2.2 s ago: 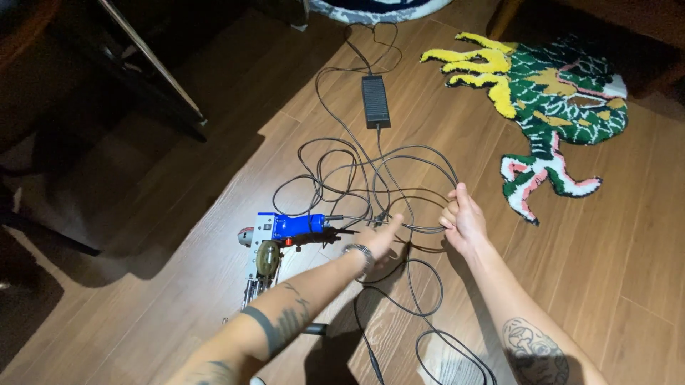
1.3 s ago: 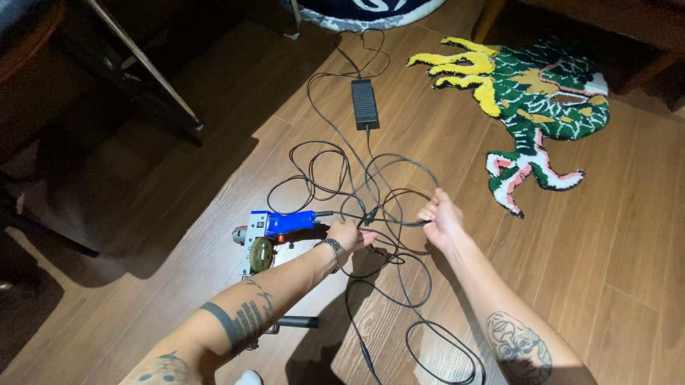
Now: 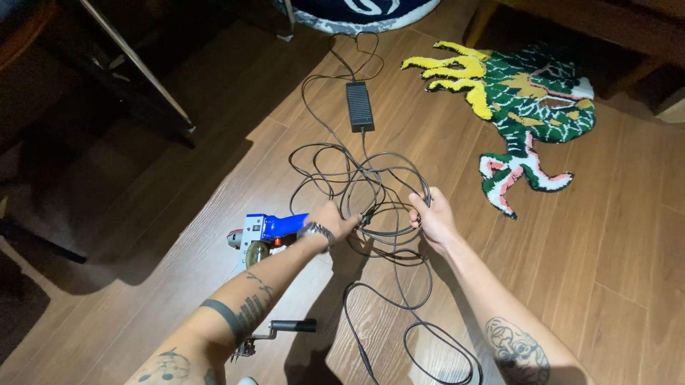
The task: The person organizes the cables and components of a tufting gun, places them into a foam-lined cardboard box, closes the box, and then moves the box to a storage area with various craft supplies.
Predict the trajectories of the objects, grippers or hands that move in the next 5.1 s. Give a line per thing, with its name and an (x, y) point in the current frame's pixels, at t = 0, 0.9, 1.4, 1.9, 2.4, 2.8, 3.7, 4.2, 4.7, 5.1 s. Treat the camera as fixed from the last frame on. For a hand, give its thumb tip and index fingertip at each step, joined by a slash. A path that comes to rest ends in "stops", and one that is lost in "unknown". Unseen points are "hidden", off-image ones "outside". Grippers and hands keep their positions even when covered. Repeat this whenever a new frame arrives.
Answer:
black tufting gun cable: (385, 198) (401, 184) (402, 182) (405, 185) (414, 176) (411, 178) (408, 176) (389, 163) stops
left hand: (360, 217)/(337, 213) (408, 171)/(403, 163) (389, 156)/(386, 184) (382, 161)/(370, 182) (411, 119)/(390, 149) (412, 119)/(382, 142) (389, 105)/(363, 137) (340, 93)/(335, 128) (359, 96)/(344, 134) (355, 90)/(343, 130)
right hand: (410, 193)/(419, 195) (447, 161)/(432, 192) (441, 165)/(451, 194) (456, 166)/(447, 185) (474, 169)/(443, 173) (395, 214)/(394, 215) (445, 193)/(448, 188) (569, 263)/(560, 266) (455, 263)/(455, 242) (420, 285)/(429, 281)

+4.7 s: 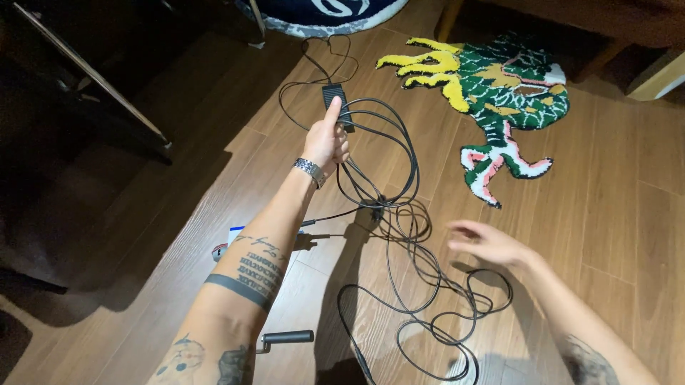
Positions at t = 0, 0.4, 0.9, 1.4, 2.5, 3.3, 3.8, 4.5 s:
black tufting gun cable: (379, 166) (380, 161) (365, 156) (360, 157) (370, 162) (393, 182) (383, 203) (382, 176)
left hand: (337, 94)/(327, 134) (333, 89)/(325, 130) (305, 93)/(310, 125) (307, 99)/(309, 132) (323, 104)/(320, 141) (363, 120)/(370, 154) (372, 145)/(377, 163) (376, 141)/(369, 151)
right hand: (451, 251)/(449, 231) (419, 277)/(428, 272) (579, 293)/(594, 298) (537, 323)/(547, 294) (541, 180)/(546, 183) (358, 184)/(332, 172) (364, 162)/(369, 141) (437, 111)/(461, 84)

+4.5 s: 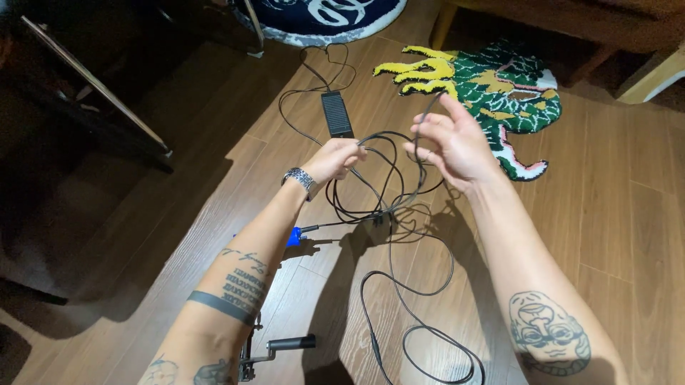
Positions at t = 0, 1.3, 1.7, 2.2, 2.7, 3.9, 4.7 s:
black tufting gun cable: (372, 184) (383, 189) (383, 195) (384, 190) (389, 180) (379, 204) (395, 193)
left hand: (366, 151)/(359, 160) (346, 144)/(355, 141) (350, 157)/(350, 177) (355, 182)/(354, 175) (349, 149)/(351, 157) (344, 137)/(356, 163) (331, 154)/(313, 145)
right hand: (422, 121)/(444, 96) (409, 168)/(417, 190) (417, 173)/(428, 191) (439, 157)/(441, 183) (441, 156)/(432, 178) (416, 178)/(410, 196) (441, 162)/(436, 183)

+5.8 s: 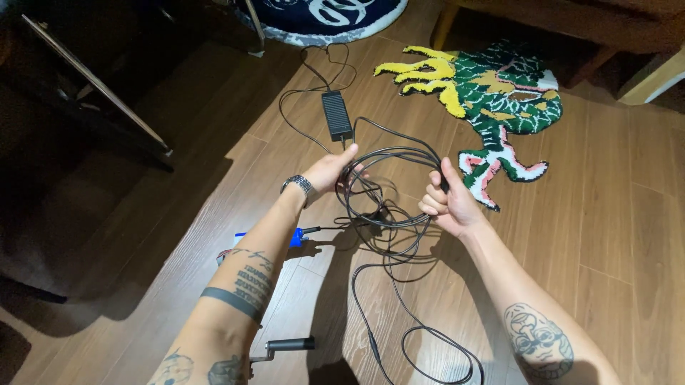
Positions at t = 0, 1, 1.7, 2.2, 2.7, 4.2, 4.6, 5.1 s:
black tufting gun cable: (392, 188) (415, 160) (389, 148) (377, 147) (370, 147) (366, 144) (362, 142) (371, 151)
thin black power adapter cord: (415, 320) (415, 320) (415, 320) (415, 320) (415, 320) (472, 327) (507, 303) (481, 312)
left hand: (355, 142)/(361, 170) (358, 118)/(361, 160) (324, 111)/(334, 151) (312, 115)/(325, 148) (308, 120)/(322, 152) (303, 120)/(316, 152) (299, 119)/(313, 150) (312, 116)/(316, 155)
right hand: (451, 157)/(437, 181) (445, 188)/(427, 182) (486, 214)/(514, 226) (553, 210)/(566, 238) (407, 293)/(414, 260) (546, 242)/(562, 262) (640, 309)/(653, 305) (445, 249)/(454, 227)

